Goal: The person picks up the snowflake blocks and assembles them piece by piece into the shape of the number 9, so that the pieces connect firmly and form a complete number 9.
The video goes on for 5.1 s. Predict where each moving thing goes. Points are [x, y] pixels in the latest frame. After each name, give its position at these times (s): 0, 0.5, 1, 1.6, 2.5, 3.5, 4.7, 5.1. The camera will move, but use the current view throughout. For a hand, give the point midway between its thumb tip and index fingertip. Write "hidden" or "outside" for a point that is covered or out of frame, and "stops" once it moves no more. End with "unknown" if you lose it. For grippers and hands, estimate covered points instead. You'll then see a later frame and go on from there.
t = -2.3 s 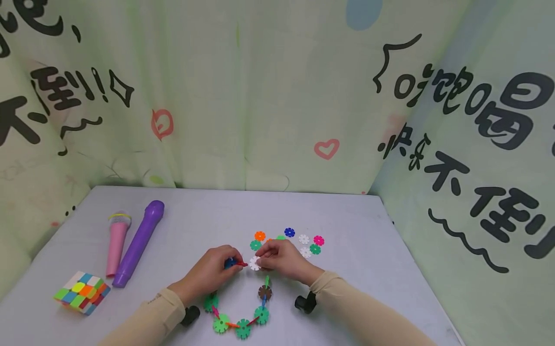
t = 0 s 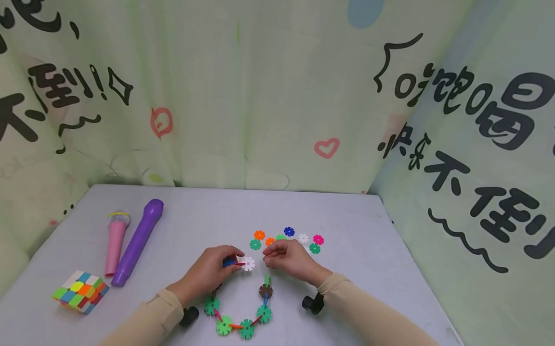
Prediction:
multicolored snowflake block ring assembly: [225, 326] [225, 325] [230, 327] [228, 330] [237, 333] [253, 330] [256, 327] [257, 327]
white snowflake block: [248, 263] [243, 262] [242, 265] [241, 263] [239, 268] stops
left hand: [251, 261] [248, 260] [248, 263] [248, 263] [247, 267] [248, 272] stops
right hand: [272, 257] [277, 280] [267, 273] [260, 273] [257, 274] [258, 274] [267, 279] [264, 279]

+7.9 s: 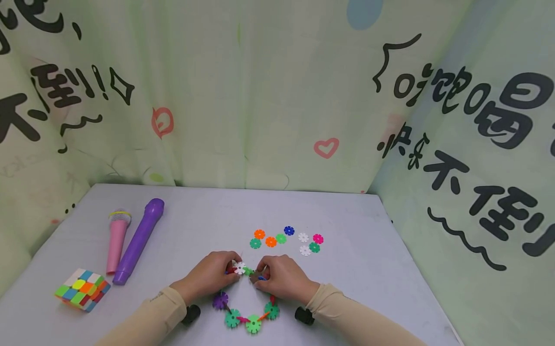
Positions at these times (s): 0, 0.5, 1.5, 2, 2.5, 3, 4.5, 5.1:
right hand: [266, 277] [266, 274] [272, 270] [259, 273] [259, 274] [281, 264] [313, 251] [314, 251]

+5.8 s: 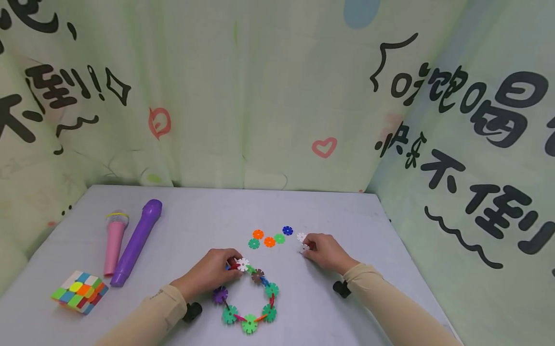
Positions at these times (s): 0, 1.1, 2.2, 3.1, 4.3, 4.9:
multicolored snowflake block ring assembly: [250, 324] [243, 328] [244, 327] [244, 334] [245, 339] [242, 334]
white snowflake block: [243, 264] [247, 267] [246, 266] [246, 269] [243, 277] [243, 270]
white snowflake block: [304, 248] [258, 264] [256, 262] [255, 266] [252, 275] [254, 269]
left hand: [251, 265] [253, 270] [254, 269] [255, 273] [252, 280] [254, 272]
right hand: [310, 249] [269, 263] [266, 264] [266, 267] [321, 246] [322, 250]

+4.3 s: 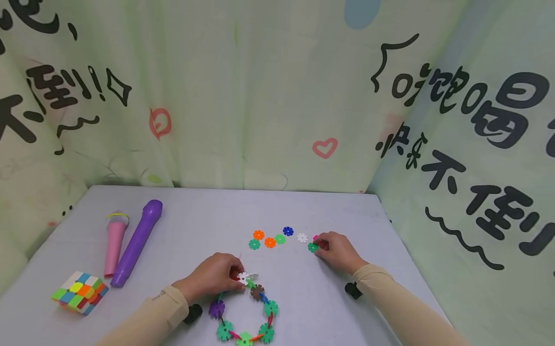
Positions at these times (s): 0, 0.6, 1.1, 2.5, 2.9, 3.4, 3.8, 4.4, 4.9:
green snowflake block: [313, 247] [311, 253] [302, 250] [266, 268] [265, 267] [264, 266] [262, 266] stops
left hand: [253, 280] [254, 272] [255, 272] [256, 270] [256, 269] [258, 269] stops
right hand: [321, 247] [323, 250] [313, 249] [276, 264] [274, 264] [273, 262] [273, 260] [286, 256] [326, 237]

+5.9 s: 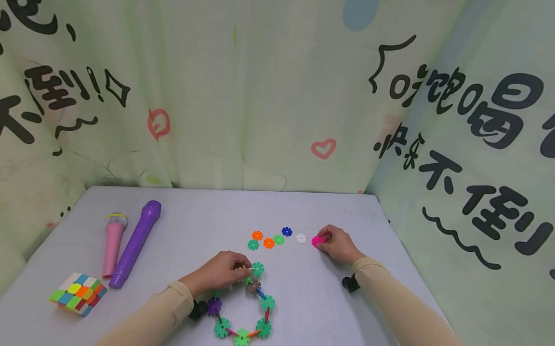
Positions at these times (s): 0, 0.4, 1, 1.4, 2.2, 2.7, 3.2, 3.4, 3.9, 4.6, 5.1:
pink snowflake block: [318, 240] [304, 246] [271, 260] [267, 263] [263, 265] [262, 266] [260, 267] [262, 263] [257, 265] stops
right hand: [325, 239] [311, 245] [281, 260] [276, 263] [271, 264] [271, 265] [270, 266] [272, 264] [303, 238] [309, 239] [310, 239]

